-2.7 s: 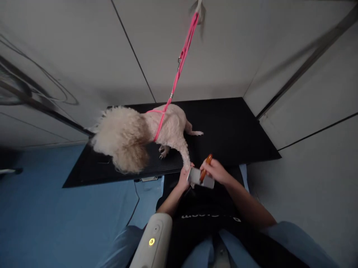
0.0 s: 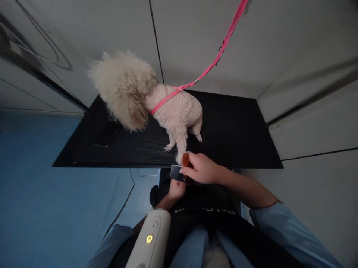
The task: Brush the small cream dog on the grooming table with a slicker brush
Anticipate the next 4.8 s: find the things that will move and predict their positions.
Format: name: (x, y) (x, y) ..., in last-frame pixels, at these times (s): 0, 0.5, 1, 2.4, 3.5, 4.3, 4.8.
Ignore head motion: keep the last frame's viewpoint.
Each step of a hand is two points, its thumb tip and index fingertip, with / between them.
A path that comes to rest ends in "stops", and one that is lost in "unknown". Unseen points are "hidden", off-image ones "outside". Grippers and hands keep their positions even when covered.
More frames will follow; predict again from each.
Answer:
slicker brush with orange wooden handle: (182, 169) (181, 166) (183, 161) (173, 168) (169, 166) (207, 128) (183, 118)
small cream dog: (159, 106) (160, 106) (161, 107) (158, 105) hidden hidden (177, 128)
left hand: (191, 174)/(186, 177) (186, 178)/(182, 184) (184, 180)/(180, 184) (150, 184)/(154, 196) unknown
right hand: (184, 157)/(188, 155) (183, 159)/(186, 156) (184, 162)/(186, 159) (183, 154)/(184, 153) (171, 154)/(171, 154) (214, 122)/(213, 126) (187, 110)/(190, 113)

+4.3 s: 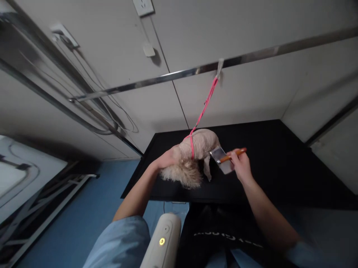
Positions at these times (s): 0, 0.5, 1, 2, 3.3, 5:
slicker brush with orange wooden handle: (224, 159) (202, 153) (209, 159) (218, 157) (226, 166) (223, 158)
small cream dog: hidden (201, 161) (204, 165) (204, 166) stops
right hand: (228, 153)/(229, 156) (204, 146)/(207, 148) (207, 154)/(212, 154) (215, 160)/(218, 154) (230, 165)/(233, 163) (218, 160)/(219, 155)

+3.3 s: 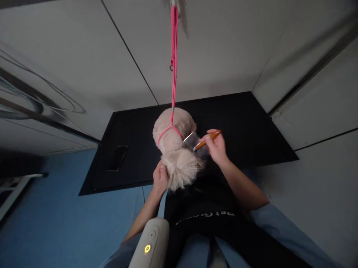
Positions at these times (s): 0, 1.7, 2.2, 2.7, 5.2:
slicker brush with orange wooden handle: (198, 144) (194, 136) (189, 144) (179, 149) (190, 147)
left hand: (163, 164)/(169, 160) (182, 167)/(175, 160) (187, 169)/(177, 161) (187, 172)/(187, 169) (178, 155)/(167, 153)
right hand: (201, 143)/(205, 140) (188, 139)/(190, 133) (187, 136)/(188, 131) (175, 140)/(173, 135) (193, 133)/(195, 127)

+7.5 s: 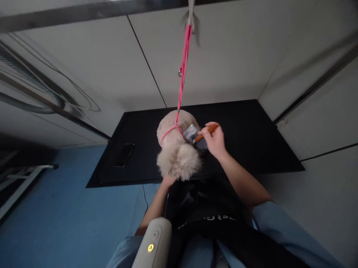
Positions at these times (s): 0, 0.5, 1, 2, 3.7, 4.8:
slicker brush with orange wooden handle: (196, 137) (181, 159) (186, 137) (184, 150) (168, 173) (174, 156)
left hand: (183, 170)/(178, 163) (179, 172)/(176, 166) (175, 174)/(176, 166) (170, 174)/(174, 170) unknown
right hand: (197, 139)/(201, 135) (184, 145)/(186, 139) (187, 136)/(191, 132) (188, 143)/(191, 139) (178, 152)/(183, 147) (178, 149)/(181, 142)

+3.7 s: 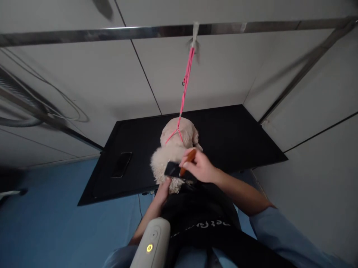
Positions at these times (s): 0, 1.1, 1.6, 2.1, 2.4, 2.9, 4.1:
slicker brush with orange wooden handle: (180, 169) (183, 154) (193, 138) (191, 147) (192, 142) (183, 163) (187, 144)
right hand: (187, 149)/(190, 145) (187, 147)/(189, 140) (191, 145)/(192, 140) (193, 143)/(195, 140) (193, 142)/(196, 139) (189, 148)/(192, 143) (188, 147)/(190, 142)

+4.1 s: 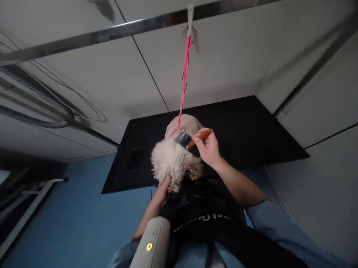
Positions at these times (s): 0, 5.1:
left hand: (171, 174)/(174, 171) (178, 174)/(183, 174)

